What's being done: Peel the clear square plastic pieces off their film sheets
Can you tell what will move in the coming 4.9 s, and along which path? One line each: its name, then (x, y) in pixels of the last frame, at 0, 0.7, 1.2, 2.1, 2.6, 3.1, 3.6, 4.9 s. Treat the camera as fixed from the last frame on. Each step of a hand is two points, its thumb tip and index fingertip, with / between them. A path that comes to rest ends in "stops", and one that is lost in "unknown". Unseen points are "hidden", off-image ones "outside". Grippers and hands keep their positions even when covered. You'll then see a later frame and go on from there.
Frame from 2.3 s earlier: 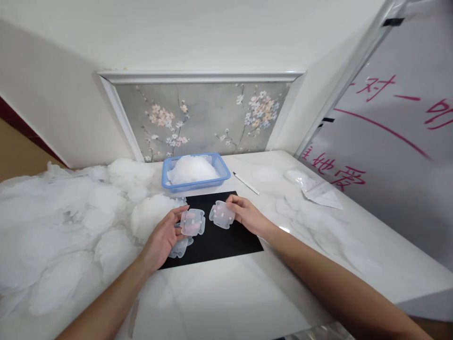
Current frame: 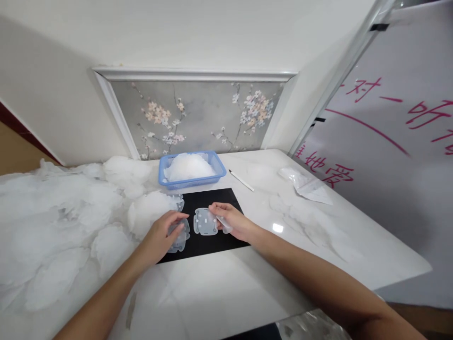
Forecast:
bunch of clear plastic pieces: (224, 224) (255, 191) (271, 230) (232, 223) (238, 221) (239, 223) (240, 226) (231, 221)
clear square plastic piece: (180, 236) (181, 232) (172, 238) (180, 220) (187, 222) (187, 223) (186, 224) (189, 213)
left hand: (186, 225)/(190, 218) (180, 237)/(188, 226) (176, 236)/(178, 237) (180, 222)/(182, 208) (187, 224)/(188, 209) (183, 228)/(189, 211) (180, 236)/(185, 206) (181, 218)/(183, 217)
right hand: (208, 205)/(217, 216) (255, 177)/(259, 180) (263, 205)/(265, 205) (215, 214)/(217, 212) (221, 212)/(218, 211) (225, 216)/(217, 211) (223, 219)/(213, 211) (217, 205)/(212, 203)

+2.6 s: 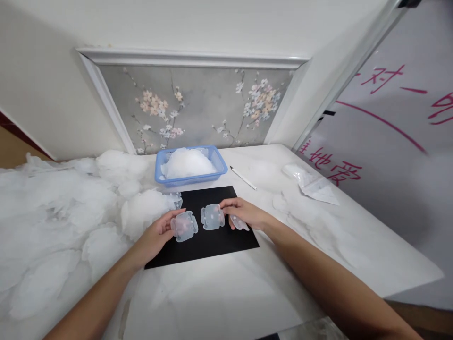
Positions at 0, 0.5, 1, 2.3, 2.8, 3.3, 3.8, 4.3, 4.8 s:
bunch of clear plastic pieces: (239, 223) (240, 225) (241, 228) (232, 223) (227, 225) (232, 224) (228, 228) (240, 220) (243, 219)
clear square plastic piece: (184, 226) (184, 227) (183, 228) (186, 215) (207, 223) hidden hidden hidden hidden
clear square plastic piece: hidden hidden hidden hidden hidden hidden (203, 220) (216, 219) (218, 221)
clear square plastic piece: hidden hidden hidden hidden hidden hidden (189, 235) (196, 228) (196, 228)
left hand: (184, 227)/(186, 210) (180, 230)/(187, 211) (176, 240)/(182, 206) (178, 219)/(180, 218) (172, 218)/(181, 211) (185, 230)/(194, 232) (192, 235)/(191, 223) (175, 213)/(171, 214) (170, 210)/(174, 201)
right hand: (221, 213)/(218, 212) (225, 217)/(217, 212) (222, 220)/(213, 212) (216, 206)/(211, 203) (211, 211)/(209, 206) (213, 208)/(217, 210) (210, 217)/(212, 215) (225, 214)/(218, 208) (224, 209)/(218, 208)

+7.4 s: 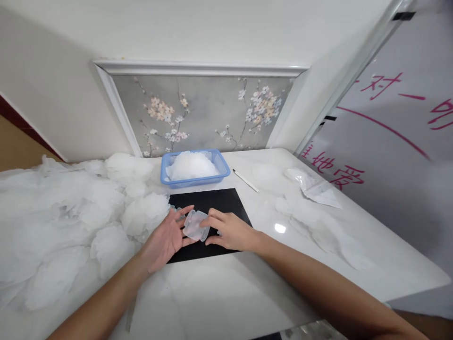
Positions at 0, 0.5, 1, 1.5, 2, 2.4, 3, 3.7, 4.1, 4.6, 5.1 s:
bunch of clear plastic pieces: (246, 223) (243, 225) (244, 221) (240, 222) (218, 227) (219, 231) (242, 226) (219, 227) (231, 226) (245, 225) (243, 225)
clear square plastic piece: (196, 225) (214, 212) (218, 211) (228, 216) hidden hidden hidden hidden hidden hidden hidden
clear square plastic piece: (201, 225) (201, 225) (196, 231) (190, 223) (191, 223) (193, 222) (216, 218) hidden hidden hidden hidden
clear square plastic piece: hidden hidden hidden hidden hidden hidden (179, 216) (190, 225) (193, 224) (217, 215) (216, 215)
clear square plastic piece: hidden hidden hidden hidden hidden hidden hidden hidden hidden (170, 214) (193, 226)
left hand: (173, 205)/(194, 206) (192, 232)/(196, 213) (194, 241)/(197, 231) (189, 222)/(190, 208) (186, 229)/(189, 203) (187, 226)/(189, 204) (183, 223)/(181, 227) (181, 212)/(177, 223) (182, 212)/(179, 223) (170, 219)/(174, 219) (189, 226)/(194, 227)
right hand: (206, 241)/(201, 226) (219, 207)/(221, 205) (223, 206)/(221, 202) (220, 202)/(227, 207) (208, 233)/(201, 215) (209, 223)/(207, 224) (222, 209)/(219, 207) (207, 233)/(202, 218) (204, 234)/(201, 229) (222, 210)/(219, 206) (221, 209)/(219, 205)

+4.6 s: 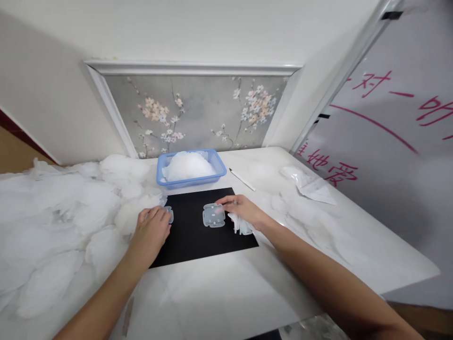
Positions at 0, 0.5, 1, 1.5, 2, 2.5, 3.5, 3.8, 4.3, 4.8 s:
bunch of clear plastic pieces: (241, 225) (240, 225) (240, 225) (227, 243) (240, 230) (240, 230) (241, 228) (240, 230) (244, 233) (242, 233)
clear square plastic piece: (167, 215) (189, 227) (190, 238) (185, 246) (179, 233) (179, 229) (180, 234) (181, 234) (180, 229) (182, 227)
left hand: (167, 221)/(171, 220) (186, 227)/(191, 229) (188, 234)/(194, 225) (193, 233)/(192, 230) (181, 230)/(182, 211) (180, 223)/(179, 213) (177, 230)/(179, 210) (180, 235)/(182, 208) (182, 233)/(181, 208) (177, 218)/(179, 209)
right hand: (219, 210)/(216, 206) (218, 210)/(216, 206) (220, 209)/(217, 206) (205, 228)/(203, 228) (217, 215)/(215, 216) (218, 215)/(215, 217) (218, 210)/(219, 214) (217, 215)/(219, 214) (220, 218)/(217, 216) (218, 218)/(218, 219)

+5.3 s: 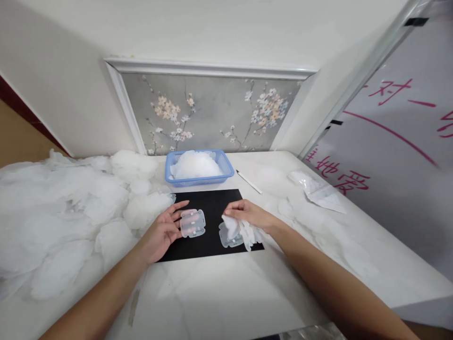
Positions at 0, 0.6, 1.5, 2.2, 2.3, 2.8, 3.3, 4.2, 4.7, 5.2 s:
bunch of clear plastic pieces: (246, 233) (238, 241) (242, 239) (238, 216) (242, 204) (242, 197) hidden hidden hidden hidden
clear square plastic piece: (193, 223) (204, 233) (212, 225) hidden hidden hidden hidden hidden hidden hidden
stack of clear plastic pieces: hidden hidden hidden (188, 237) (190, 236) (193, 239) (185, 247) (181, 243) (186, 236) (189, 234)
left hand: (180, 230)/(188, 203) (193, 241)/(202, 210) (169, 218)/(166, 227) (189, 218)/(192, 222) (190, 219)/(191, 221) (196, 235)/(200, 221) (195, 240)/(201, 225) (192, 235)/(194, 208) (191, 233)/(196, 213) (194, 222)/(193, 216)
right hand: (224, 213)/(227, 218) (216, 229)/(211, 220) (234, 223)/(225, 227) (234, 200)/(225, 190) (243, 189)/(239, 175) (238, 178)/(236, 174) (168, 159)/(171, 160) (169, 156)/(172, 151) (214, 209)/(211, 211) (230, 193)/(216, 203)

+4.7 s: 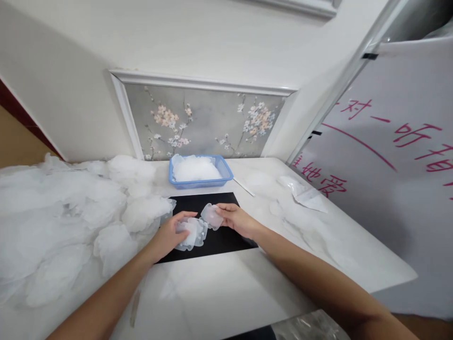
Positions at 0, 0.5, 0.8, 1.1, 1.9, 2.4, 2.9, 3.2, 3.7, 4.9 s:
stack of clear plastic pieces: (190, 232) (190, 232) (195, 230) (196, 227) (199, 230) (196, 222) stops
clear square plastic piece with film: (212, 216) (217, 215) (217, 214) (216, 213) (218, 212) (202, 226) (209, 233) (208, 235) (206, 240) (205, 242)
left hand: (191, 233)/(196, 215) (194, 223)/(193, 218) (194, 227)/(197, 221) (193, 227)/(197, 216) (196, 225)/(202, 222) (199, 221)/(205, 227) (207, 229)/(210, 232) (205, 230)/(212, 233) (203, 226)/(205, 240) (206, 229)/(201, 243)
right hand: (213, 210)/(209, 213) (227, 195)/(214, 205) (227, 195)/(216, 205) (229, 194)/(217, 204) (223, 209)/(227, 210) (220, 229)/(217, 242) (216, 221)/(210, 222) (215, 223)/(206, 223) (211, 231)/(211, 233) (209, 232)/(214, 222)

